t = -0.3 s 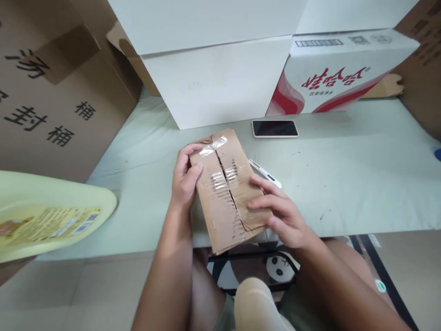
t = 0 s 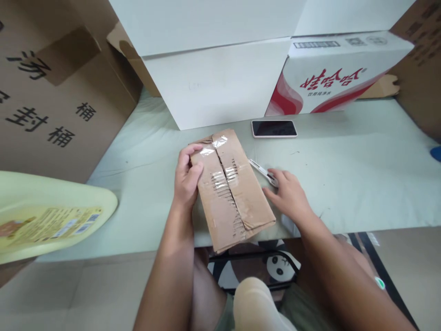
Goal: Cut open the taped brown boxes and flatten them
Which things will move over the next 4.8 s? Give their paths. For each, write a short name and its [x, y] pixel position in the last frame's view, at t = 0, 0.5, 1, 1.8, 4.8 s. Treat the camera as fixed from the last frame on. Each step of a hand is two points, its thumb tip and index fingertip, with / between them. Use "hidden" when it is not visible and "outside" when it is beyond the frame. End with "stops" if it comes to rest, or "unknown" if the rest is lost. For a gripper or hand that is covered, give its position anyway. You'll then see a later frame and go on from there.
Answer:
small brown taped cardboard box: [232, 191] [248, 210] [245, 209] [247, 209] [237, 163]
white utility knife: [264, 173] [301, 154] [263, 190] [268, 194] hidden
left hand: [203, 161]/[201, 150] [208, 165]/[211, 157] [212, 166]/[218, 157] [214, 167]/[219, 157] [201, 154]/[204, 166]
right hand: [265, 185]/[265, 175] [306, 169]/[296, 168] [264, 203]/[257, 199] [271, 198]/[259, 194] [256, 202]/[248, 188]

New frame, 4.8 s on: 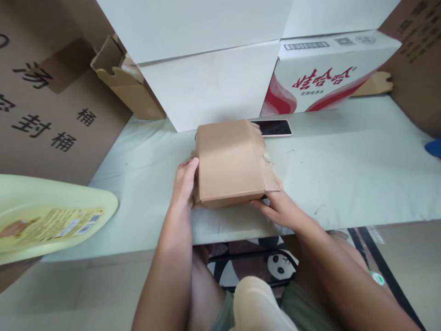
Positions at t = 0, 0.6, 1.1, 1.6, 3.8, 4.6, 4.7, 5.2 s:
small brown taped cardboard box: [233, 163] [234, 156] [238, 165] [230, 182] [379, 90] stops
small brown taped cardboard box: [131, 83] [131, 83] [131, 83] [131, 83] [131, 83] [131, 83] [131, 83] [123, 151]
left hand: [197, 155]/[200, 166] [189, 158]/[200, 159] [194, 167]/[187, 152] unknown
right hand: [251, 201]/[244, 187] [279, 170]/[275, 169] [289, 167]/[288, 168] [296, 162]/[291, 168] [354, 135]/[356, 134] [141, 130]/[136, 129] [124, 132]/[125, 129] [169, 162]/[187, 179]

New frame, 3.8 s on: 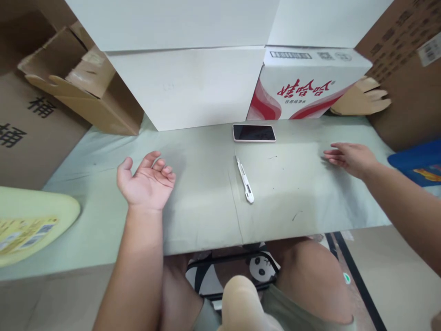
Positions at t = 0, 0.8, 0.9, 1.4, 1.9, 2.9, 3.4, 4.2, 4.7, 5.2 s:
small brown taped cardboard box: [90, 87] [90, 87] [90, 87] [109, 149] [189, 182] [198, 186] [213, 145] [206, 194] [207, 195] [212, 197]
left hand: [125, 159]/[149, 152] [58, 172]/[76, 174] [54, 172]/[75, 176] [50, 181]/[50, 172] [92, 167]/[141, 160] [139, 164]/[150, 157] [146, 158]/[170, 170] [167, 171]/[163, 151] [176, 175]/[174, 159] [176, 176]/[175, 160]
right hand: [331, 147]/[332, 146] [112, 129]/[106, 127] [91, 130]/[93, 126] [135, 171]/[157, 190] [242, 199]/[228, 188] [251, 197]/[245, 169] [249, 209]/[239, 168] [235, 219]/[232, 210] [240, 214]/[234, 209] [246, 184]/[248, 175]

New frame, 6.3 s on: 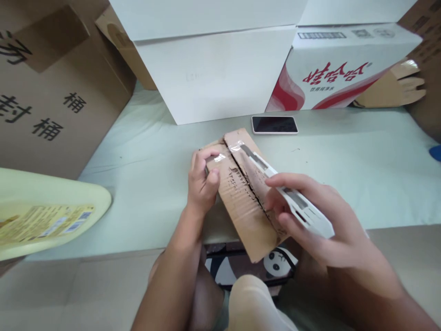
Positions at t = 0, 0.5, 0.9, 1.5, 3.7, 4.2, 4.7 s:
small brown taped cardboard box: [245, 196] [244, 196] [244, 196] [245, 195] [216, 191] [218, 172] [237, 177]
white utility knife: [288, 191] [271, 187] [265, 190] [267, 190] hidden hidden hidden
left hand: [218, 169]/[218, 154] [218, 170]/[218, 156] [218, 168]/[229, 159] [218, 168]/[229, 159] [164, 151]/[152, 152] unknown
right hand: [274, 213]/[264, 192] [264, 199]/[250, 184] [261, 202]/[244, 188] [265, 203]/[249, 192] [261, 190]/[258, 195] [284, 199]/[251, 184] [286, 187]/[267, 168]

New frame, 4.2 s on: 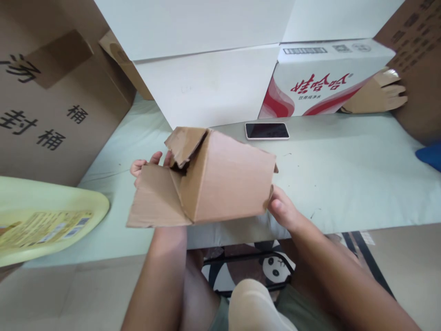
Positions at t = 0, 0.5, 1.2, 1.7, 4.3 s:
small brown taped cardboard box: [210, 177] [228, 182] [244, 151] [247, 151] [234, 194]
right hand: [271, 202]/[243, 188] [274, 191]/[259, 172] [254, 186]/[254, 178] [257, 178]/[271, 161] [266, 173]/[266, 172]

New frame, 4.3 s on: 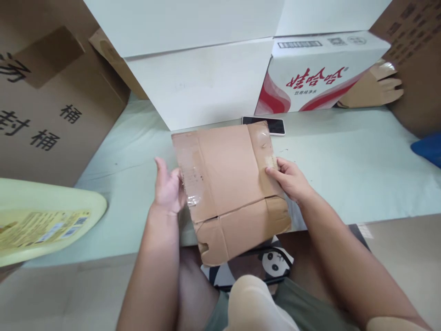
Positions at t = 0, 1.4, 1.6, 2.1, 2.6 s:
small brown taped cardboard box: [231, 191] [404, 66] [371, 84] stops
left hand: [186, 155]/[196, 166] [234, 163]/[248, 177] [228, 160]/[243, 174] [190, 163]/[213, 169] [156, 161]/[175, 164]
right hand: [262, 170]/[262, 168] [423, 100]/[418, 103] [375, 117]/[369, 123] [330, 227]/[303, 212] [145, 235]/[155, 225]

